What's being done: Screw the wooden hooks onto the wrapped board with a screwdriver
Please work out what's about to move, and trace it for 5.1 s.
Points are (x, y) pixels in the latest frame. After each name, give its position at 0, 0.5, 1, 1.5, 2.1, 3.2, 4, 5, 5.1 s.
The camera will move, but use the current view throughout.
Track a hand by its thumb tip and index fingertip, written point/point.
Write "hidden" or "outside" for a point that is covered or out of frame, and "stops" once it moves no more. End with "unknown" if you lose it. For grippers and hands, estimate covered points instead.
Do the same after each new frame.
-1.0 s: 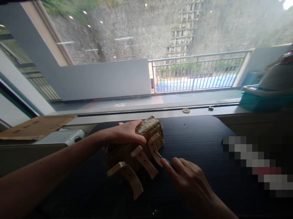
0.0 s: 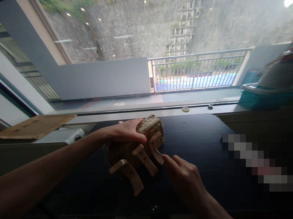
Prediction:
wrapped board with wooden hooks: (136, 148) (137, 149) (135, 149) (136, 150) (136, 150) (136, 149) (136, 148) (126, 146) (128, 145)
black-handled screwdriver: (162, 156) (169, 157) (165, 158) (162, 154) (162, 152) (168, 155) (168, 152) (156, 137) (155, 137)
left hand: (147, 140)/(147, 128) (147, 136)/(149, 119) (143, 158)/(151, 141) (145, 155)/(151, 139) (144, 156)/(151, 138) (145, 155)/(150, 138) (144, 148)/(149, 137) (128, 135)/(134, 115) (128, 135)/(132, 114)
right hand: (170, 163)/(162, 156) (176, 166)/(167, 155) (170, 162)/(163, 155) (173, 162)/(161, 156) (170, 159)/(160, 152) (167, 154)/(164, 152) (168, 155)/(165, 148) (156, 137)/(154, 137) (156, 139)/(152, 137)

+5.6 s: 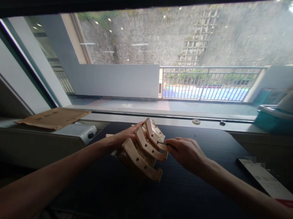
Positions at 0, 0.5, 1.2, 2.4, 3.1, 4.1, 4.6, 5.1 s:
wrapped board with wooden hooks: (142, 150) (144, 161) (146, 162) (146, 163) (146, 162) (147, 163) (146, 163) (150, 164)
black-handled screwdriver: (167, 144) (170, 157) (175, 173) (186, 178) (179, 162) (176, 159) (178, 159) (182, 163)
left hand: (148, 139)/(149, 121) (153, 145)/(151, 125) (153, 145)/(152, 127) (154, 144)/(151, 127) (155, 145)/(153, 127) (156, 146)/(154, 127) (156, 146)/(153, 126) (159, 148)/(159, 128)
right hand: (171, 145)/(167, 148) (183, 162)/(176, 166) (171, 182)/(169, 171) (193, 185)/(182, 174) (185, 166)/(178, 163) (185, 163)/(178, 164) (184, 165)/(177, 162) (183, 164)/(177, 162)

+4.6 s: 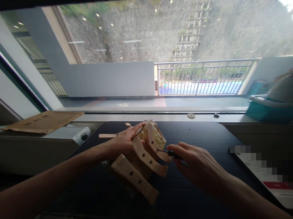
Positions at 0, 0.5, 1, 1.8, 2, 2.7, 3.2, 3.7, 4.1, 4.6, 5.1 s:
black-handled screwdriver: (170, 153) (174, 156) (168, 153) (170, 153) (171, 153) (171, 151) (173, 148) (170, 150) (171, 150) (169, 149) (173, 151)
left hand: (147, 142)/(145, 123) (151, 144)/(152, 124) (149, 142)/(148, 124) (147, 142)/(147, 124) (148, 141)/(147, 124) (145, 140)/(144, 123) (143, 139)/(141, 123) (143, 139)/(140, 123) (143, 139)/(140, 124) (142, 139)/(140, 124) (146, 140)/(145, 123)
right hand: (176, 158)/(170, 156) (175, 157)/(170, 156) (176, 156)/(172, 159) (174, 154)/(168, 153) (175, 155)/(168, 153) (173, 152)/(169, 151) (178, 151)/(171, 148) (175, 154)/(169, 151) (176, 154)/(170, 151) (181, 152)/(169, 150) (175, 153)/(171, 151)

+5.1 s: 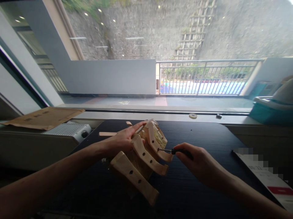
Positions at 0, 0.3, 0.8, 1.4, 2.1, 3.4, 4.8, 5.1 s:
wrapped board with wooden hooks: (139, 158) (139, 159) (139, 160) (139, 158) (139, 159) (140, 160) (136, 160) (136, 164)
left hand: (148, 140)/(146, 122) (146, 140)/(145, 122) (149, 142)/(148, 123) (146, 139)/(144, 122) (147, 141)/(145, 122) (150, 143)/(151, 124) (139, 141)/(142, 125) (144, 145)/(147, 125)
right hand: (177, 154)/(172, 152) (184, 157)/(175, 156) (180, 159)/(173, 154) (175, 154)/(171, 154) (176, 155)/(173, 155) (177, 151)/(178, 161) (182, 164)/(172, 157) (177, 161)/(168, 153)

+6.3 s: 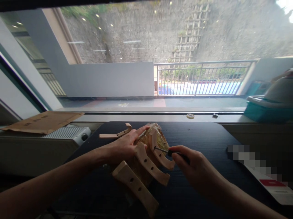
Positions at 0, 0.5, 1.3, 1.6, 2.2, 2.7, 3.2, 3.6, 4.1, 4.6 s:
black-handled screwdriver: (171, 153) (168, 150) (169, 146) (167, 148) (168, 147) (169, 145) (178, 152) (174, 157) (170, 158) (172, 157)
right hand: (174, 155)/(167, 151) (170, 153)/(166, 153) (171, 149)/(169, 149) (175, 152)/(167, 149) (171, 151)/(166, 148) (170, 146)/(167, 146) (184, 158)/(177, 152) (180, 162)/(173, 159) (183, 168)/(172, 166) (178, 161)/(172, 162)

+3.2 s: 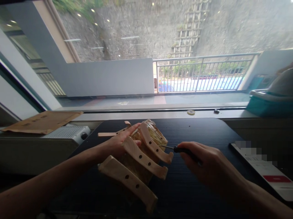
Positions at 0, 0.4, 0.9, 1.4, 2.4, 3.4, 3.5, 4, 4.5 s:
black-handled screwdriver: (179, 150) (174, 155) (170, 156) (172, 154) (174, 154) (170, 153) (169, 154) (176, 154) (177, 155)
left hand: (142, 139)/(140, 123) (142, 140)/(139, 123) (142, 139)/(140, 123) (144, 139)/(142, 124) (144, 140)/(144, 123) stops
right hand: (184, 155)/(177, 149) (180, 160)/(173, 156) (183, 166)/(172, 164) (179, 158)/(173, 160) (176, 154)/(173, 157) (184, 159)/(178, 163) (181, 160)/(175, 164) (184, 159)/(174, 154) (179, 154)/(177, 157)

